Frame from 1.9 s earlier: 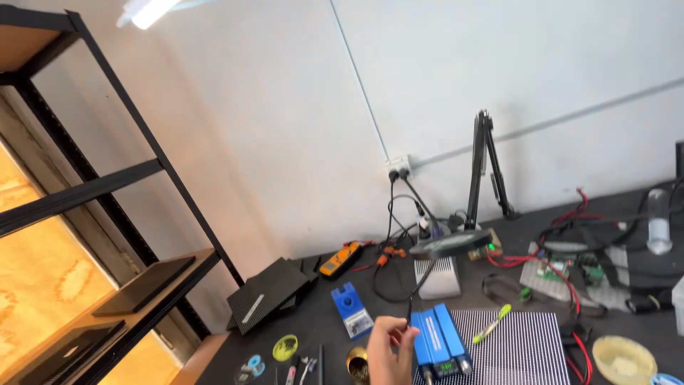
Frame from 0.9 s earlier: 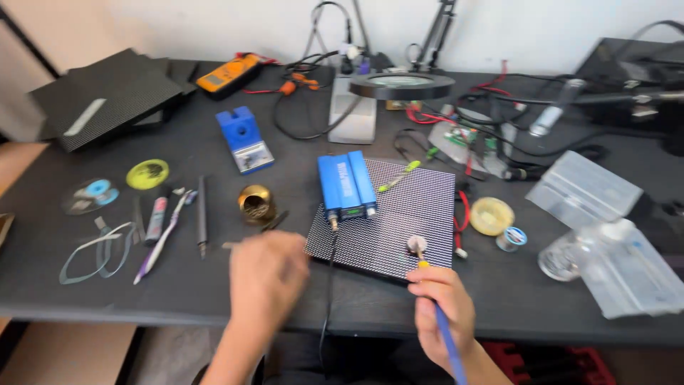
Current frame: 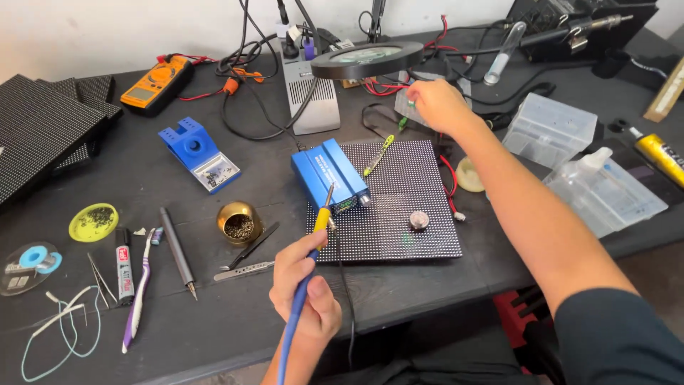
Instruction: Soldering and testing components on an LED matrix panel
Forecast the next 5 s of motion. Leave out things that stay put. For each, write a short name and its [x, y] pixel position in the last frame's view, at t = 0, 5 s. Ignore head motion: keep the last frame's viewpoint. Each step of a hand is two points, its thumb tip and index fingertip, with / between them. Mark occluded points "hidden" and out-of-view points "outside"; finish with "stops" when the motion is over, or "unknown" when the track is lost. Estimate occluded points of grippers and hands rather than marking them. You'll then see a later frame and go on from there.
soldering iron with blue and yellow handle: [320, 228] [338, 214]
left hand: [316, 281]/[313, 262] [325, 260]/[328, 245]

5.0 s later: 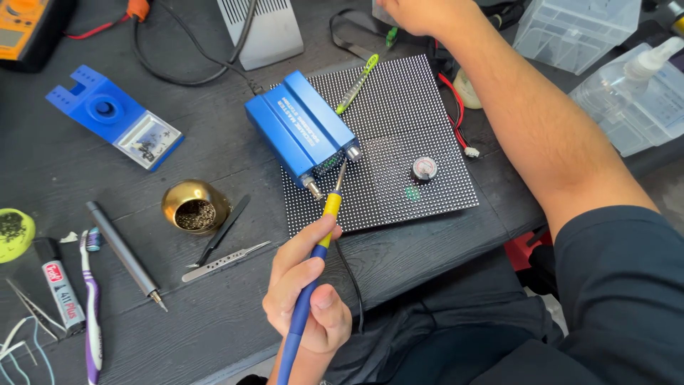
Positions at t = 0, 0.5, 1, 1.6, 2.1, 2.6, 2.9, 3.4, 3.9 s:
soldering iron with blue and yellow handle: [328, 217] [336, 250] [341, 238] [427, 253] [444, 258] [407, 228] [415, 152] [388, 164] [384, 187]
light blue solder wire spool: hidden [544, 123] [527, 109] [530, 297] [514, 330] [520, 243] [506, 155] [478, 200] [471, 203]
left hand: [321, 292]/[321, 266] [328, 314]/[326, 293] [340, 294]/[334, 278] [488, 326]/[464, 287] [486, 319]/[474, 309] [461, 277]/[455, 266] [423, 207]/[421, 192] [373, 183]/[371, 171] [372, 202]/[369, 209]

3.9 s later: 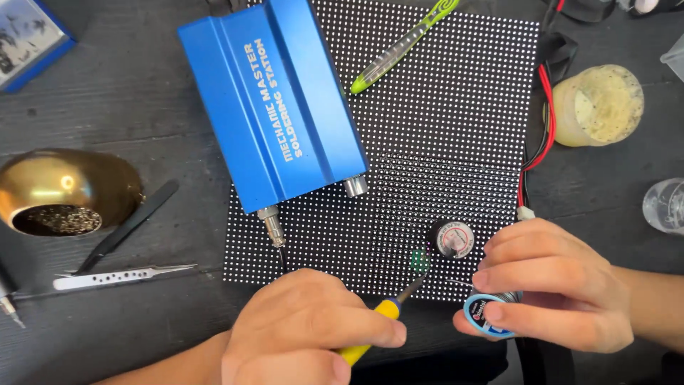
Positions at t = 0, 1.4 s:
soldering iron with blue and yellow handle: [369, 329] [382, 309]
light blue solder wire spool: [491, 313] [510, 228]
small copper wire spool with white label: [452, 238] [449, 225]
left hand: [333, 374]/[326, 372] [370, 370]/[398, 324]
right hand: [466, 317]/[493, 308] [455, 237]/[455, 200]

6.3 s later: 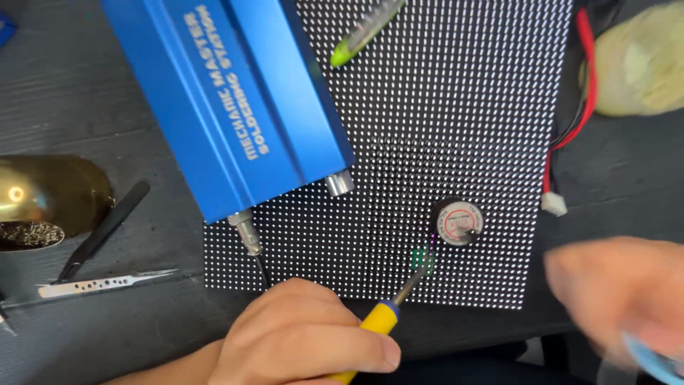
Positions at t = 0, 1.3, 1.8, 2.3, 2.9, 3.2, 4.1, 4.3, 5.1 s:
light blue solder wire spool: [654, 361] [465, 303] [463, 296] [459, 299] [457, 298] [456, 298] [468, 299] stops
left hand: [349, 368]/[389, 350] [340, 376]/[386, 345] [344, 372]/[387, 340] [342, 371]/[384, 337] [340, 371]/[386, 337] [342, 371]/[387, 335] [338, 370]/[384, 341] stops
right hand: [627, 337]/[600, 347] [456, 326]/[462, 276] [450, 323]/[458, 268] [446, 328]/[453, 270] [443, 326]/[451, 270] [441, 326]/[450, 272] [451, 325]/[468, 271] [453, 327]/[468, 271] [451, 327]/[461, 273]

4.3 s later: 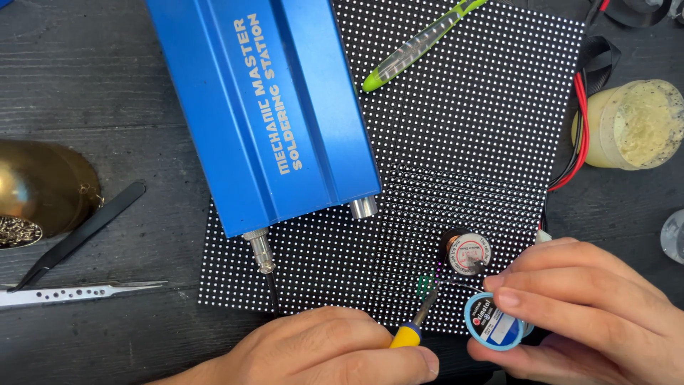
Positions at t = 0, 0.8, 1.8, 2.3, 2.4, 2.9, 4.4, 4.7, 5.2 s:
light blue solder wire spool: [497, 322] [491, 323] [483, 320] [482, 319] [483, 319] stops
right hand: [475, 350]/[502, 295] [473, 350]/[494, 296] [463, 348]/[483, 294] [461, 349]/[484, 295] stops

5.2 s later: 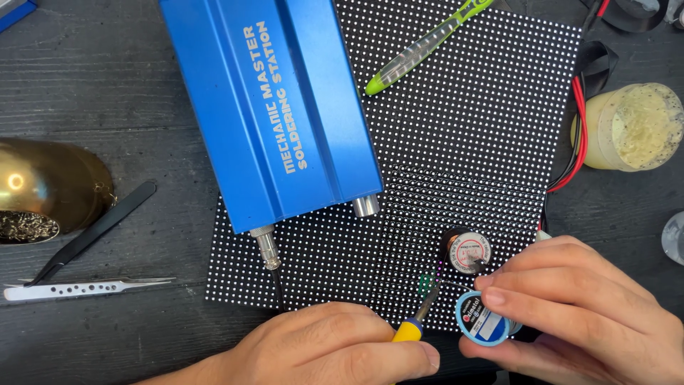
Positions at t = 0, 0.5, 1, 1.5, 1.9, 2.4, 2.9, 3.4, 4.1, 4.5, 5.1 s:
soldering iron with blue and yellow handle: [407, 334] [407, 334] [407, 333] [406, 335] [407, 333] [407, 333] [406, 333] [405, 334] [405, 347] [417, 371] hidden
light blue solder wire spool: [485, 319] [491, 320] [494, 321] [494, 321] [494, 321] [493, 321] [493, 321] [496, 323] [578, 287] [580, 201] [583, 207]
left hand: outside/[426, 358] outside/[425, 356] outside/[425, 357] outside/[425, 357] outside/[424, 355] outside/[425, 356] outside/[425, 357] outside/[423, 355] outside/[422, 370] outside unknown
right hand: [464, 347]/[484, 294] [472, 346]/[489, 292] [474, 348]/[491, 294] [474, 348]/[493, 293] [474, 347]/[491, 294] [473, 349]/[490, 295] [473, 349]/[490, 295] [475, 350]/[492, 294] [551, 323]/[621, 270] [578, 228]/[622, 196] [575, 217]/[615, 185]

